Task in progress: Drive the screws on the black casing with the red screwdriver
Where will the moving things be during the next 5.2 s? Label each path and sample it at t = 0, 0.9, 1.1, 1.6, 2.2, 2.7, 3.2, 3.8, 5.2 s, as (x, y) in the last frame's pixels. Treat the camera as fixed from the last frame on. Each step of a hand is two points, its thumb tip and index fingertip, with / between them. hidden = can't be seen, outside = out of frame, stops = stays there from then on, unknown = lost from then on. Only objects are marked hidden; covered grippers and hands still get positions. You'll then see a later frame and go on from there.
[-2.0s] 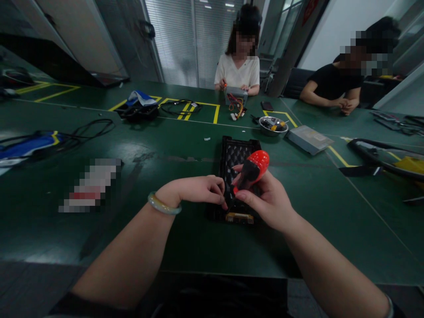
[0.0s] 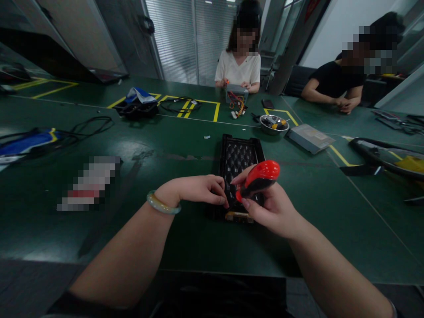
red and black screwdriver: (253, 183) (249, 179) (248, 179) (251, 177) (254, 174) (254, 173) (280, 165) (297, 155) (261, 186)
right hand: (243, 202)/(237, 189) (242, 198)/(236, 174) (241, 198)/(235, 186) (239, 197)/(238, 183) (241, 195)/(242, 168) (245, 188)/(249, 152) (268, 172)/(279, 140) (289, 157)/(297, 137) (249, 199)/(257, 158)

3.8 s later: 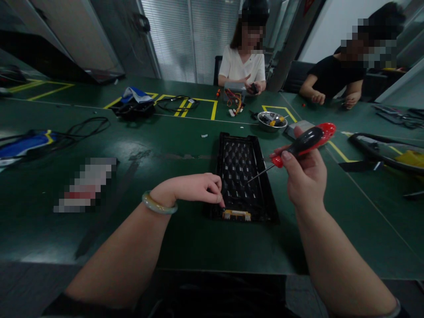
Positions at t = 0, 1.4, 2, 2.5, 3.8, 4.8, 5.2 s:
red and black screwdriver: (293, 151) (256, 184) (262, 180) (260, 179) (257, 193) (258, 180) (259, 180)
right hand: (285, 154)/(293, 133) (245, 197)/(252, 156) (250, 192)/(257, 154) (248, 191)/(255, 152) (243, 210)/(248, 163) (245, 195)/(250, 165) (245, 195)/(250, 164)

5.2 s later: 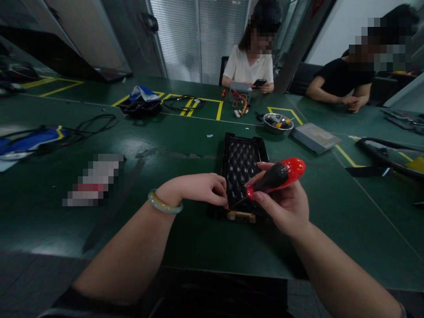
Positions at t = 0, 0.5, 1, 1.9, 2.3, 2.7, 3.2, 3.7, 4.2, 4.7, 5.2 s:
red and black screwdriver: (268, 182) (267, 185) (268, 184) (268, 185) (266, 184) (268, 182) (294, 165) (295, 164) (304, 160) (306, 162) (284, 165)
left hand: (228, 205)/(228, 208) (229, 205)/(228, 207) (228, 205)/(229, 208) (230, 206)/(229, 209) (229, 206)/(229, 208) (229, 206)/(229, 208) (229, 206)/(228, 208) (230, 206)/(229, 205) (235, 189)/(233, 189) (244, 185)/(246, 182) (242, 182)/(241, 181)
right hand: (253, 197)/(259, 166) (246, 203)/(252, 174) (248, 196)/(254, 186) (250, 199)/(255, 188) (260, 193)/(255, 190) (256, 189)/(259, 186) (292, 158)/(289, 162) (296, 157)/(291, 161) (308, 150)/(303, 157) (299, 152)/(302, 158) (273, 165)/(279, 167)

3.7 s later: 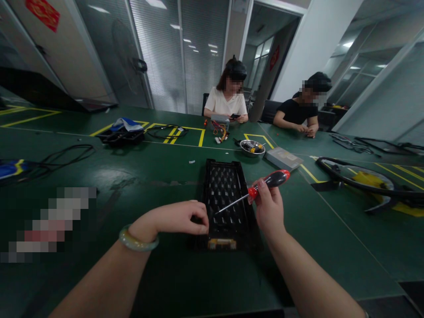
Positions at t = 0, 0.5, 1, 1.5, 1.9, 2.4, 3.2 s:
red and black screwdriver: (261, 187) (268, 184) (270, 184) (253, 189) stops
left hand: (208, 234)/(208, 233) (213, 215)/(213, 215) (223, 209)/(225, 206) (222, 206)/(220, 205) (224, 229)/(231, 226) (229, 232)/(232, 234) (229, 233)/(234, 235)
right hand: (260, 182)/(258, 185) (269, 175)/(267, 180) (263, 177)/(267, 181) (245, 189)/(250, 191) stops

